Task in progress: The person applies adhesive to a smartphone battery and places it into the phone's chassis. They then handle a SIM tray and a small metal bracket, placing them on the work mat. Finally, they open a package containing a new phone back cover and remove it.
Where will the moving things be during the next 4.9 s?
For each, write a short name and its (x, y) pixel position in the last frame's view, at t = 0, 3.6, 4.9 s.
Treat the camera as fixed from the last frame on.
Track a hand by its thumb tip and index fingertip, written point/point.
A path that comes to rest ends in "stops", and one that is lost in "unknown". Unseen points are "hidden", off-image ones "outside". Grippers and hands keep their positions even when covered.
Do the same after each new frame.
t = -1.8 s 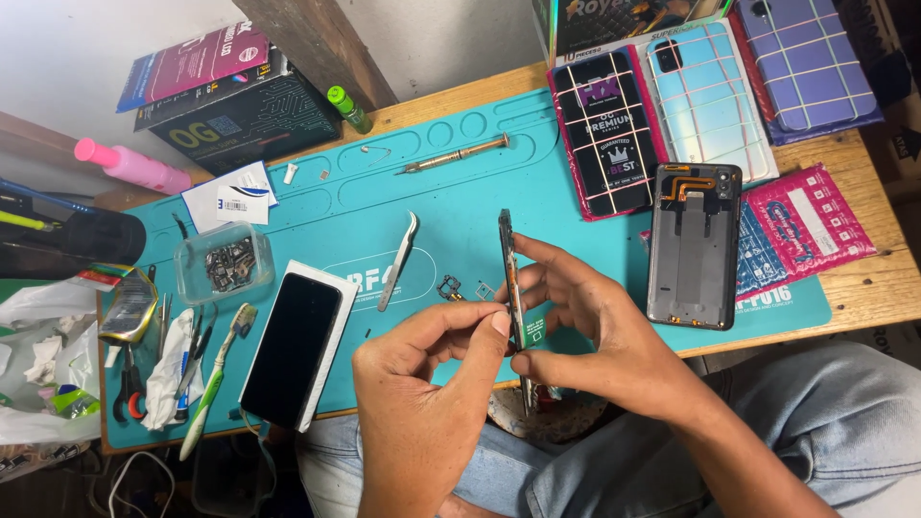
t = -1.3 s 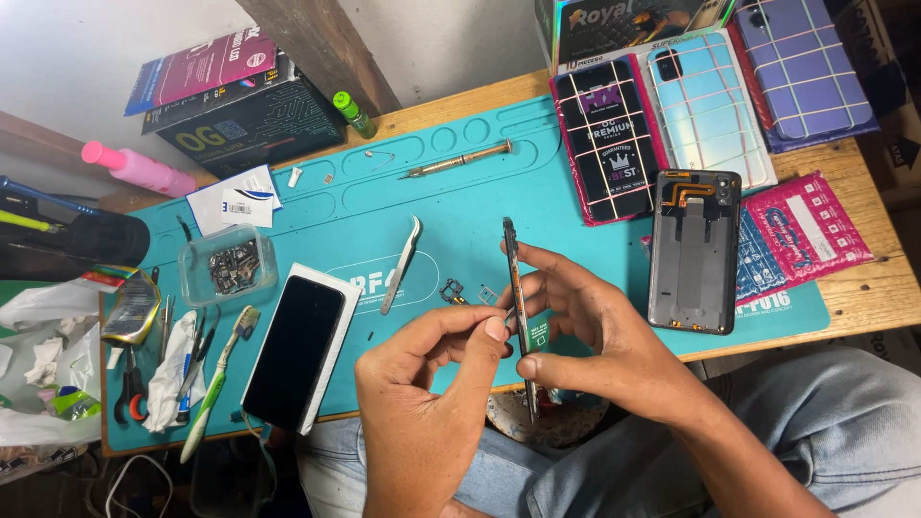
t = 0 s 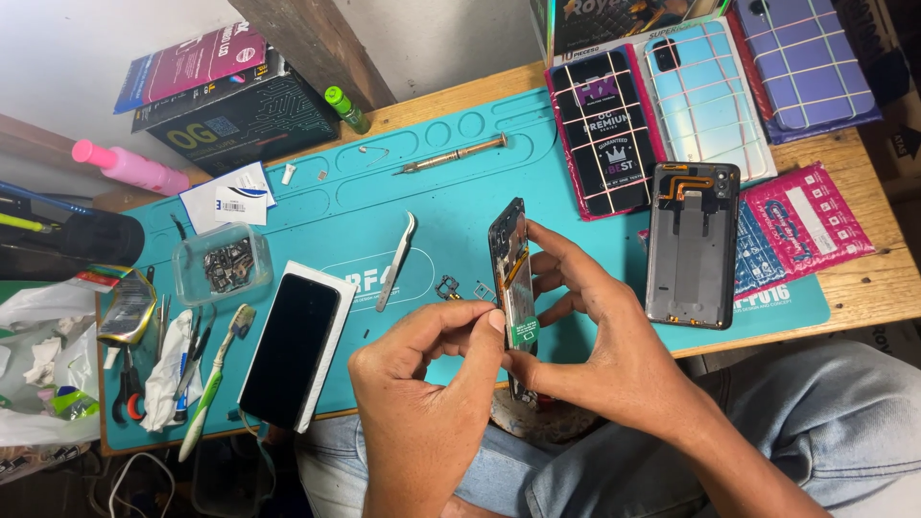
open phone chassis with battery: (514, 295) (484, 275) (534, 331)
white flat phone tray: hidden (867, 375) (540, 329)
left hand: (489, 317)/(498, 313) (487, 343)/(482, 319) (502, 368)/(494, 336)
right hand: (507, 352)/(516, 221) (878, 412)/(886, 399) (549, 349)/(552, 296)

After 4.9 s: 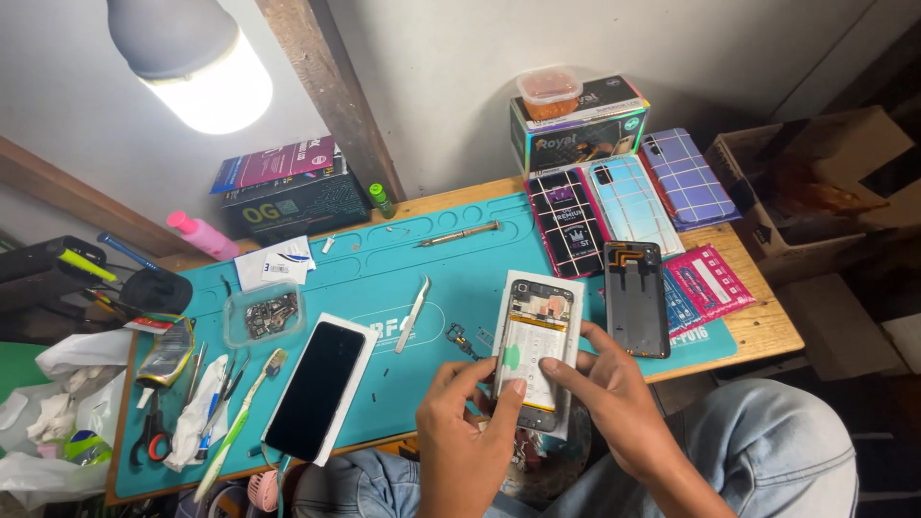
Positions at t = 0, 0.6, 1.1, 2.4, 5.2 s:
open phone chassis with battery: (534, 354) (544, 263) (501, 236) (489, 240) hidden
white flat phone tray: (538, 351) (545, 259) (502, 232) (495, 238) hidden
small metal screwdriver: (459, 235) (458, 214) (344, 249) (359, 267) hidden
left hand: (513, 377)/(503, 358) (448, 226)/(447, 222) (337, 265)/(340, 263) (418, 309)/(416, 295) unknown
right hand: (548, 359)/(546, 326) (550, 266)/(570, 227) (502, 233)/(519, 200) (511, 353)/(506, 323) outside

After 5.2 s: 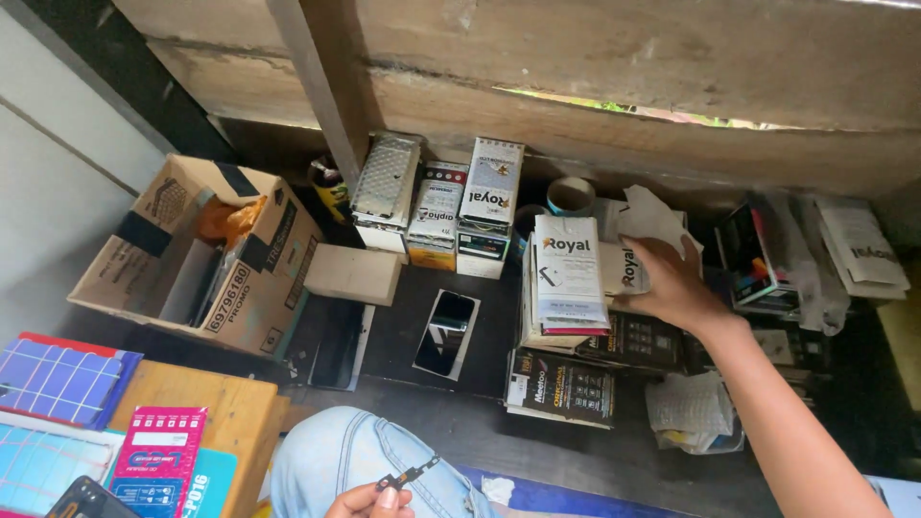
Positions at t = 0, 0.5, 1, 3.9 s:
small black flex circuit board: hidden hidden (376, 485) (504, 478)
bundle of white Royal sleeves with phone parts: (633, 268) (638, 319) (662, 242) (577, 399)
right hand: (612, 307)/(620, 239) (615, 365)/(631, 273) (639, 283)/(652, 207) (547, 432)/(574, 344)

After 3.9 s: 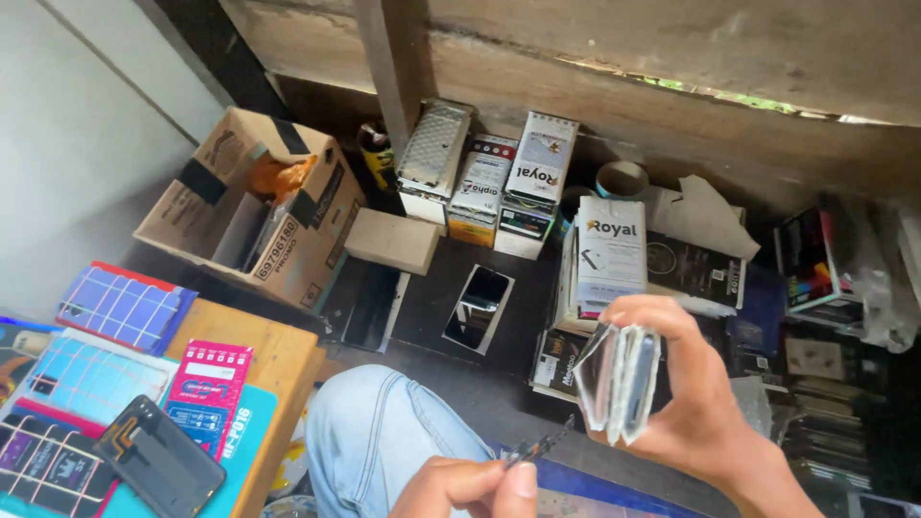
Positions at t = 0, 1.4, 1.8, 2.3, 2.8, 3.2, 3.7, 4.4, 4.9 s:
bundle of white Royal sleeves with phone parts: (620, 380) (706, 232) (675, 261) (682, 244) hidden hidden hidden hidden hidden
left hand: (521, 465)/(510, 479) (433, 410)/(444, 395) (439, 422)/(435, 408) (423, 440)/(424, 421) outside outside outside outside (153, 485)/(162, 493)
right hand: (583, 410)/(623, 324) (692, 281)/(704, 196) (662, 293)/(647, 234) (675, 306)/(665, 221) (321, 467)/(282, 432) outside outside outside outside

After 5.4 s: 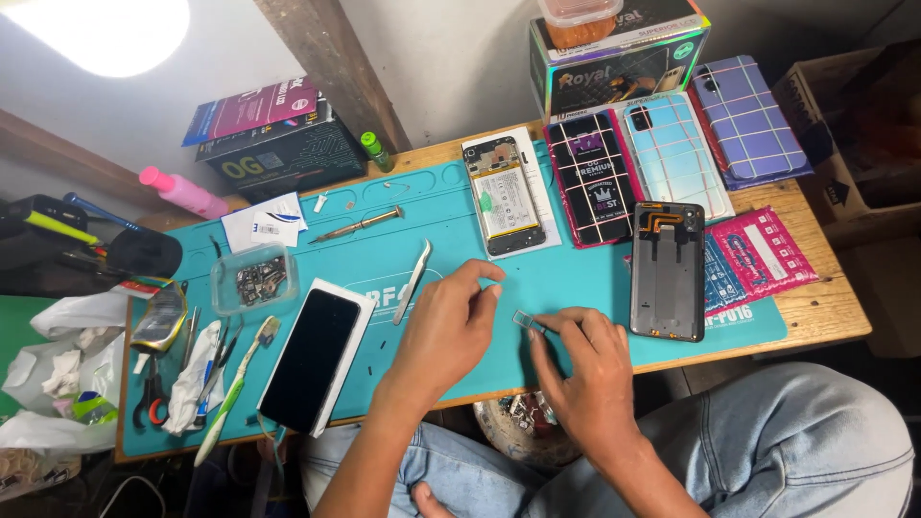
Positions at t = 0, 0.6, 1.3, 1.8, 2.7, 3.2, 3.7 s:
silver SIM tray: (528, 322) (527, 327) (531, 325) (530, 325) (529, 325) (526, 318) (514, 307)
left hand: (493, 291)/(500, 290) (508, 361)/(481, 303) (510, 303)/(504, 265) (518, 268)/(511, 275) (487, 307)/(482, 306) (476, 321)/(473, 315) (457, 323)/(467, 313)

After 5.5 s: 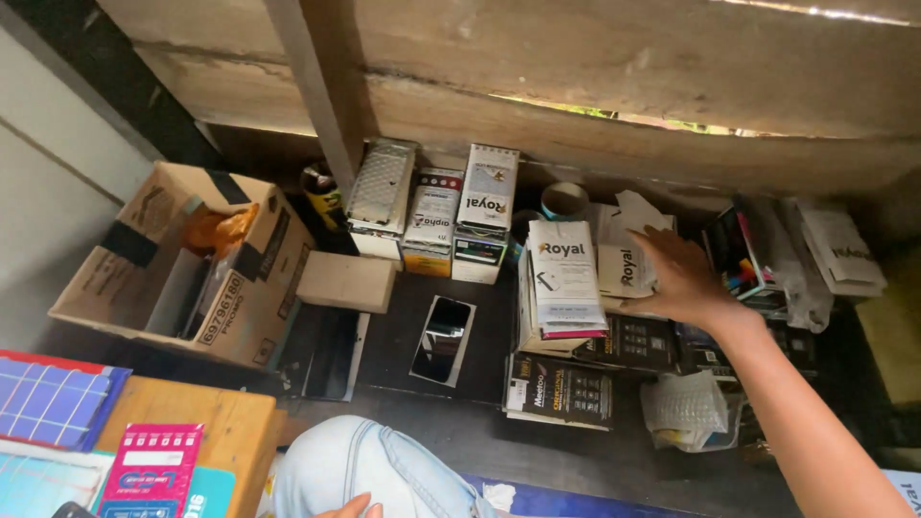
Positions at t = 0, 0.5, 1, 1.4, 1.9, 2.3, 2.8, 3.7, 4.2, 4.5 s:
bundle of white Royal sleeves with phone parts: (629, 268) (626, 271) (635, 338) outside outside outside outside outside outside outside
pink-red phone back cover: hidden hidden (606, 329) outside outside outside outside outside outside outside
right hand: (616, 303)/(631, 232) (623, 307)/(615, 243) (624, 394)/(610, 287) outside outside outside outside outside outside outside

